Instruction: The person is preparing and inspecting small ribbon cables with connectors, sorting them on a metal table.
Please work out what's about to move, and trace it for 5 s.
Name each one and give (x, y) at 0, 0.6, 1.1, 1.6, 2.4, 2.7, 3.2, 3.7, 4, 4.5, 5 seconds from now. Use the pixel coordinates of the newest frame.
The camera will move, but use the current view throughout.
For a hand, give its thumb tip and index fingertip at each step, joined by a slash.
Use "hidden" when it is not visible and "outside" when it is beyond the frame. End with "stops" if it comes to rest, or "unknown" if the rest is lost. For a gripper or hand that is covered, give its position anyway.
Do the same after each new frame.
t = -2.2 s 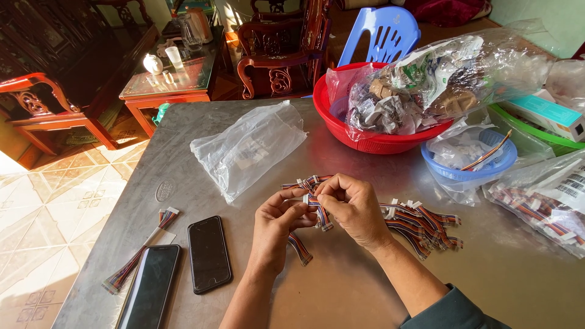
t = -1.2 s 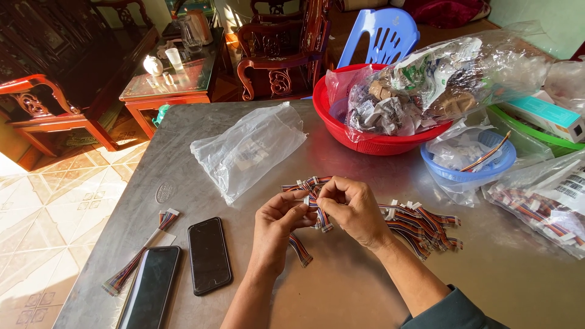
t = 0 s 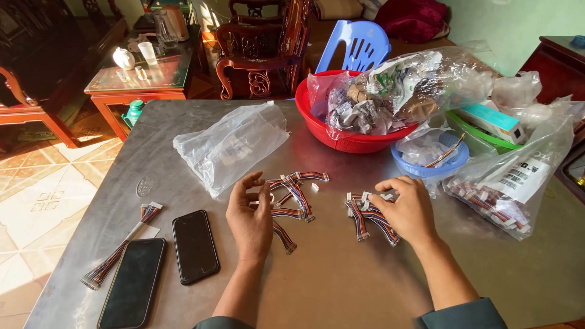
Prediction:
multicolored ribbon cable with loose wire ends: (298, 196) (298, 192) (301, 185) (305, 185) (309, 188) (313, 194) (302, 208) (303, 202) (306, 196) (310, 194) (296, 183)
left hand: (264, 186)/(260, 174) (282, 194)/(278, 180) (310, 199)/(302, 197) (300, 202)/(302, 205) (306, 207)/(303, 216) (306, 209)/(310, 207) (297, 194)/(298, 195) (305, 193)/(301, 193) (308, 202)/(306, 208) (312, 205)/(306, 217) (298, 195)/(296, 196)
right hand: (373, 197)/(378, 191) (303, 201)/(304, 192) (298, 194)/(299, 192) (296, 196)/(298, 195) (302, 186)/(307, 187) (305, 187)/(313, 191) (287, 206)/(292, 208) (293, 193)/(299, 198) (297, 183)/(303, 189) (303, 182)/(311, 186) (295, 183)/(295, 184)

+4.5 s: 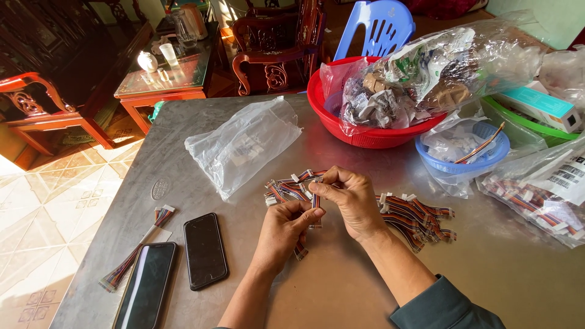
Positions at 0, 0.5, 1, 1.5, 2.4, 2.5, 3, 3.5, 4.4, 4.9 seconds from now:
multicolored ribbon cable with loose wire ends: (315, 201) (301, 188) (301, 188) (306, 188) (303, 188) (303, 188) (314, 190) (328, 189) (320, 183) (312, 187)
left hand: (322, 210)/(315, 223) (306, 199)/(305, 199) (304, 196)/(306, 199) (309, 200)/(308, 201) (302, 196)/(305, 198) (302, 197)/(305, 198) (311, 201)/(313, 201) (293, 194)/(294, 188) (309, 197)/(304, 187) (287, 192)/(289, 186)
right hand: (311, 186)/(319, 190) (302, 187)/(302, 188) (303, 191)/(305, 192) (302, 195)/(304, 193) (303, 190)/(309, 194) (304, 190)/(310, 194) (305, 186)/(307, 184) (322, 196)/(324, 199) (299, 189)/(300, 193) (306, 187)/(300, 203)

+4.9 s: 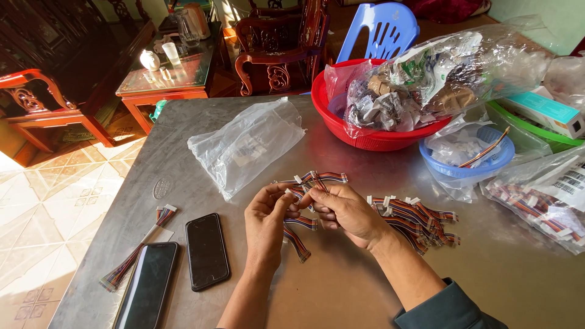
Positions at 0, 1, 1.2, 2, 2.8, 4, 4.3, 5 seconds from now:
left hand: (290, 194)/(292, 187) (296, 192)/(298, 195) (297, 192)/(300, 196) (299, 193)/(299, 186) (298, 196)/(297, 181) (301, 200)/(301, 183) (302, 200)/(302, 187) (301, 193)/(303, 187)
right hand: (309, 188)/(304, 204) (305, 196)/(307, 201) (304, 198)/(307, 207) (310, 191)/(315, 193) (308, 195)/(311, 197) (307, 201)/(310, 199) (309, 197)/(310, 195) (309, 196)/(312, 194)

